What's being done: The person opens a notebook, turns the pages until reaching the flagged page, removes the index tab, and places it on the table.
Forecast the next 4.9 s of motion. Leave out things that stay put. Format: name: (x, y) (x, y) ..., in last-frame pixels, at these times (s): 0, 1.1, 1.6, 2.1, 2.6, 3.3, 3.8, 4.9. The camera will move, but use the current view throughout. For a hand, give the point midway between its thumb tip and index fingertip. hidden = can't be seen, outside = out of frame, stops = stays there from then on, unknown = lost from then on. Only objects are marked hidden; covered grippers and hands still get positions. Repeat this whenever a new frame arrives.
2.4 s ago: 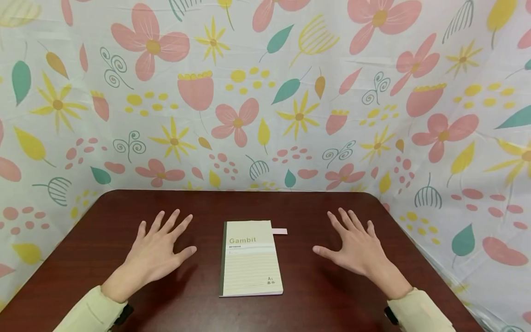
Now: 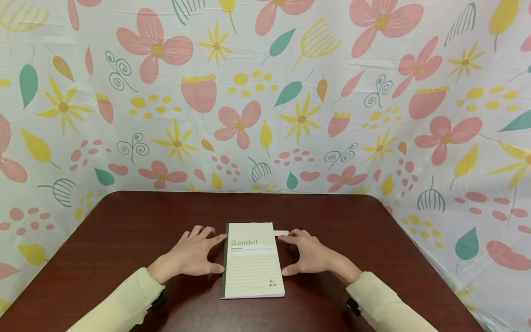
right hand: (288, 254) (286, 255) (287, 254) (286, 254) (287, 253) (286, 247) (284, 243) (275, 233)

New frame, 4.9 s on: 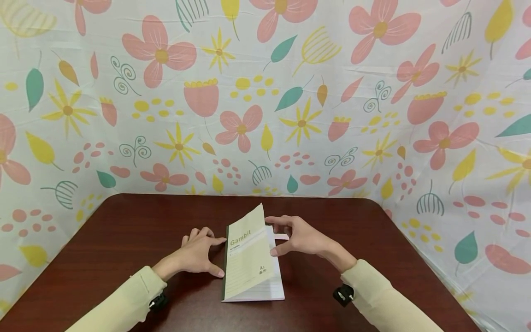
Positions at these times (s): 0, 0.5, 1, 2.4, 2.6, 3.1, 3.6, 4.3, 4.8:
cream Gambit notebook: (251, 259) (249, 258) (248, 258) (246, 261) (246, 261) (239, 260) (235, 260) (228, 259) (224, 261)
left hand: (234, 257) (234, 258) (233, 257) (226, 213) (225, 214) (221, 213) (212, 218) (197, 227) (187, 240)
right hand: (276, 235) (271, 232) (265, 230) (235, 236) (234, 239) (227, 245) (227, 253) (241, 256) (262, 259)

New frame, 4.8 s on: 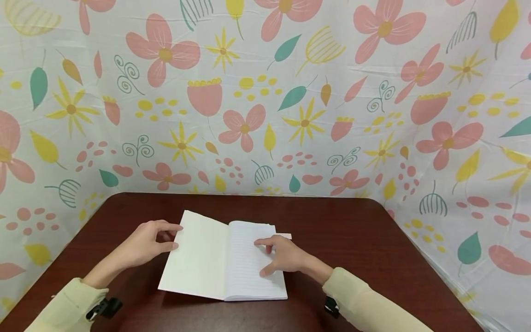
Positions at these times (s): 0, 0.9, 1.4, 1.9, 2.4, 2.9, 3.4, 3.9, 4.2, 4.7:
left hand: (190, 239) (187, 252) stops
right hand: (265, 259) (280, 261) (282, 261) (282, 261) (281, 261) (277, 258) (276, 259) (270, 258) (264, 257) (254, 253)

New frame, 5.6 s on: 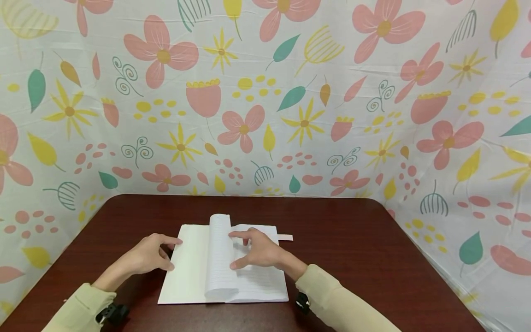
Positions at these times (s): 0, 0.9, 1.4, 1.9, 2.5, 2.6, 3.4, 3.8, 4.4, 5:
left hand: (186, 256) (186, 256) (186, 256) (187, 254) (183, 246) (184, 245) (184, 251) stops
right hand: (238, 251) (229, 249) (225, 252) (223, 256) (230, 260) (235, 260) (267, 264) (277, 263) (283, 263) (281, 261)

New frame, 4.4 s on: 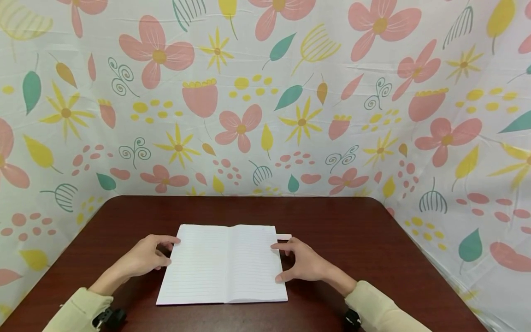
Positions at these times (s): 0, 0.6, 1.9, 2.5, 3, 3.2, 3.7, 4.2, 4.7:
right hand: (282, 262) (280, 261) (278, 262) (272, 261) (263, 260) (259, 260) (248, 259) (241, 257) (235, 258)

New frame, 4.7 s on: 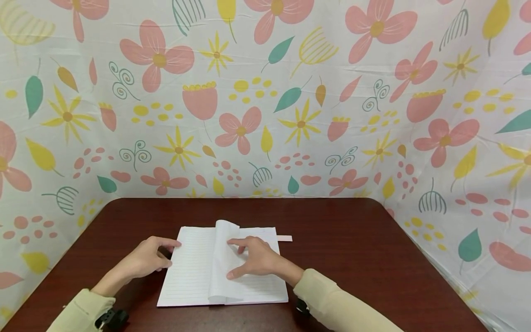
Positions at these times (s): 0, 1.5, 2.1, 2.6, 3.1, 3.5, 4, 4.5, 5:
right hand: (235, 259) (251, 265) (241, 263) (235, 270) (235, 272) (236, 270) (239, 259) (231, 254) (222, 253)

